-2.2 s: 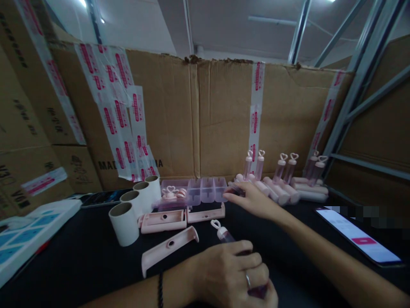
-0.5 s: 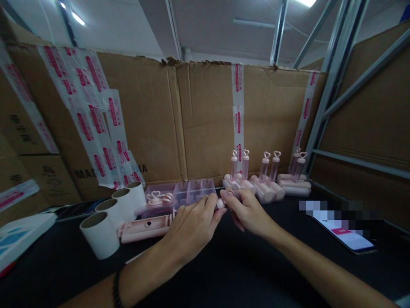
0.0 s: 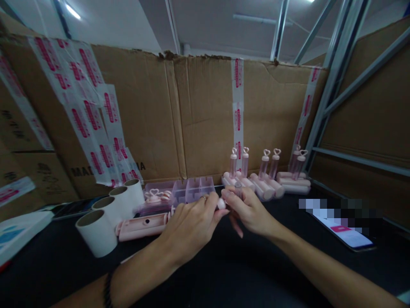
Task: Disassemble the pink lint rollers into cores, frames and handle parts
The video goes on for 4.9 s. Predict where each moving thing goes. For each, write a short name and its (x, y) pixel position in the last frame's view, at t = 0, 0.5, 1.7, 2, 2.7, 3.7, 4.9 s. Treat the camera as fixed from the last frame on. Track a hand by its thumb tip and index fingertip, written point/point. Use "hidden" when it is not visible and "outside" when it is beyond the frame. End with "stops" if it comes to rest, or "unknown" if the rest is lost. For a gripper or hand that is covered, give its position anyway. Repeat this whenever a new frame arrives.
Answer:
clear purple handle tube: hidden hidden (140, 162) (137, 157) (148, 159) (143, 213) (148, 213)
pink heart handle cap: (222, 204) (223, 205) (180, 185) hidden hidden hidden hidden
small clear tube tool: (238, 192) (241, 190) (180, 176) (183, 173) (191, 165) (225, 192) (240, 179)
left hand: (223, 210)/(216, 209) (224, 211)/(218, 213) (153, 145)/(152, 144) (154, 150)/(153, 148) (163, 166)/(158, 162) (163, 211)/(165, 206) (261, 298)/(244, 293)
right hand: (221, 193)/(226, 213) (224, 196)/(225, 213) (175, 185)/(181, 188) (160, 194)/(161, 188) (184, 171)/(193, 175) (217, 195)/(223, 201) (238, 180)/(239, 182)

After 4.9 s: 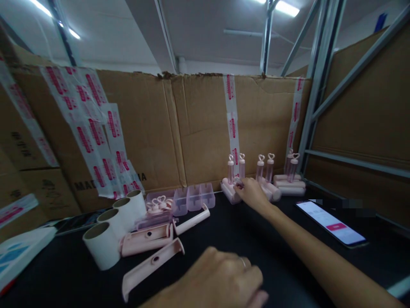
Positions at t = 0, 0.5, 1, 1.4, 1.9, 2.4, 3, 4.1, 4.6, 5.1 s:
small clear tube tool: (239, 184) (232, 172) (233, 181) hidden hidden hidden hidden (250, 179) (252, 179) (258, 186)
pink roller frame with handle: (231, 173) (229, 173) (229, 185) (235, 191) (226, 200) (224, 202) (225, 199) (228, 193) (230, 190) (242, 174)
translucent purple roller cover: (229, 195) (228, 194) (230, 211) (226, 215) (221, 231) (217, 230) (217, 229) (218, 229) (218, 228) (224, 229)
white lint paper roll: hidden hidden (231, 209) (228, 212) (221, 225) (218, 225) (218, 222) (222, 216) (224, 210) (232, 189)
left hand: (262, 297)/(246, 293) outside/(254, 302) (239, 262)/(243, 270) (227, 232)/(229, 242) (231, 234)/(221, 225) (230, 234)/(214, 221) (231, 235)/(214, 221) (230, 235)/(216, 223) (230, 236)/(216, 222) (233, 240)/(215, 217)
right hand: (237, 185)/(238, 188) (227, 177)/(232, 176) (226, 189)/(233, 192) (231, 184)/(234, 191) (227, 192)/(220, 190) (228, 192)/(222, 188) (230, 189)/(224, 185) (234, 183)/(228, 180) (236, 180)/(230, 178) (249, 168)/(244, 168)

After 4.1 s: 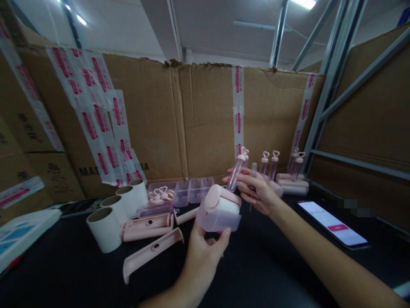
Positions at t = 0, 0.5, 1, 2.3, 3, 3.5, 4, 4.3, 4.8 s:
small clear tube tool: (254, 174) (256, 173) (261, 181) hidden hidden hidden (257, 191) (254, 185) (252, 200)
pink roller frame with handle: (231, 186) (233, 183) (245, 168) (259, 162) (263, 162) (260, 163) (245, 167) (226, 181) (218, 211)
translucent purple roller cover: (218, 221) (218, 220) (225, 222) (240, 234) (222, 184) (221, 185) (221, 187) stops
white lint paper roll: (223, 209) (225, 203) (235, 182) (246, 170) (249, 169) (248, 171) (232, 177) (211, 189) (196, 218)
left hand: (230, 228)/(216, 215) (231, 228)/(216, 214) (233, 232)/(215, 209) (226, 248)/(235, 252) (235, 201)/(233, 192) (233, 191)/(231, 184) (245, 181)/(233, 167) (217, 183)/(208, 176) (205, 210)/(198, 206)
right hand: (237, 177)/(231, 173) (239, 174)/(233, 171) (253, 163)/(248, 162) (267, 153)/(263, 155) (271, 153)/(267, 153) (268, 155)/(265, 154) (255, 161)/(249, 159) (246, 166)/(238, 171) (259, 156)/(250, 162)

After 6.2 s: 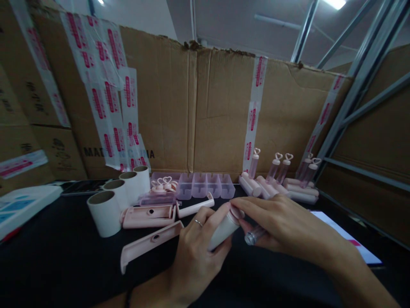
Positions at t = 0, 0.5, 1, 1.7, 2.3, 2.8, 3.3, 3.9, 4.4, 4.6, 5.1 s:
small clear tube tool: (254, 236) (249, 236) (242, 231) (253, 208) (238, 221) (236, 224) (245, 210) (233, 205) (232, 205) (236, 206) (231, 211)
pink roller frame with handle: (236, 213) (238, 212) (241, 214) (224, 221) (219, 222) (219, 222) (222, 223) (228, 238) (229, 238) (243, 240) (243, 243)
white lint paper roll: (222, 229) (224, 230) (222, 227) (209, 214) (204, 214) (203, 215) (206, 215) (213, 219) (205, 218) (204, 216) (213, 219)
left hand: (223, 231)/(232, 206) (226, 231)/(231, 207) (228, 229)/(230, 207) (223, 215)/(206, 196) (211, 205)/(205, 195) (211, 204)/(203, 195) (217, 207)/(208, 195) (225, 216)/(218, 201) (213, 203)/(201, 194) (210, 200)/(199, 191) (225, 212)/(208, 196)
right hand: (245, 226)/(230, 211) (248, 227)/(236, 216) (241, 225)/(238, 216) (238, 210)/(226, 191) (233, 229)/(241, 224) (232, 230)/(240, 224) (228, 221)/(232, 214) (225, 203)/(224, 208) (225, 205)/(227, 211) (228, 210)/(231, 217) (226, 215)/(231, 220)

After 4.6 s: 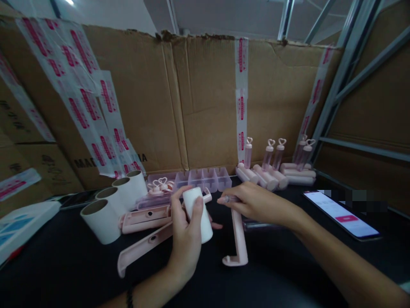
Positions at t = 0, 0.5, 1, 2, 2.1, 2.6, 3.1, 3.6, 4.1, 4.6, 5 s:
small clear tube tool: (230, 199) (227, 204) (247, 202) (246, 206) (247, 204) (247, 193) (252, 195) (248, 200) (244, 199) (236, 186) (230, 178)
white lint paper roll: (197, 214) (206, 215) (205, 211) (208, 214) (207, 214) (208, 217) (211, 218) (214, 222) (213, 217) stops
round pink end cap: hidden (209, 192) (211, 195) (217, 198) (216, 198) (218, 200) (221, 200) (227, 208) (223, 200) (221, 193) (220, 184)
left hand: (201, 197)/(191, 190) (217, 207)/(200, 193) (215, 211)/(204, 194) (219, 214)/(211, 197) (219, 215)/(211, 198) (219, 219)/(210, 198) (221, 220)/(216, 199) (225, 226)/(223, 205) (223, 219)/(220, 201) (222, 218)/(217, 193) (220, 223)/(214, 197)
right hand: (221, 204)/(226, 211) (222, 209)/(228, 213) (222, 201)/(211, 197) (226, 204)/(208, 196) (226, 204)/(210, 196) (221, 214)/(219, 202) (226, 210)/(214, 198) (232, 218)/(218, 207) (231, 206)/(211, 195) (219, 188)/(215, 190) (214, 180)/(217, 184)

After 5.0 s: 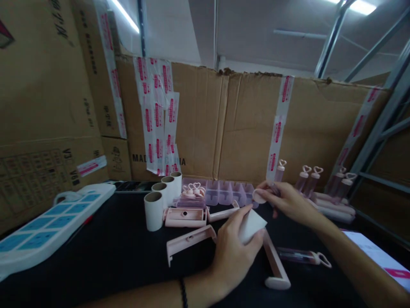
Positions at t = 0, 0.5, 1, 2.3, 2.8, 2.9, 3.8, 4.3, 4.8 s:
small clear tube tool: (270, 192) (200, 176) (194, 183) (298, 205) (298, 213) (297, 215) (289, 205) (272, 170) (188, 177)
white lint paper roll: (252, 227) (249, 226) (249, 225) (248, 212) (252, 217) (253, 218) (251, 215) (254, 221) (255, 226)
round pink end cap: hidden hidden hidden hidden (271, 207) (272, 208) (269, 199) (262, 177) hidden
left hand: (260, 232)/(254, 206) (259, 233)/(254, 211) (258, 231)/(253, 209) (251, 217)/(243, 204) (254, 223)/(251, 216) (254, 224)/(251, 216) (257, 221)/(252, 210) (254, 231)/(252, 217) (255, 237)/(254, 222)
right hand: (255, 191)/(254, 195) (199, 185)/(202, 183) (194, 188)/(196, 184) (274, 204)/(261, 194) (279, 217)/(262, 200) (279, 219)/(262, 201) (273, 202)/(262, 199) (257, 174)/(258, 178) (188, 185)/(190, 181)

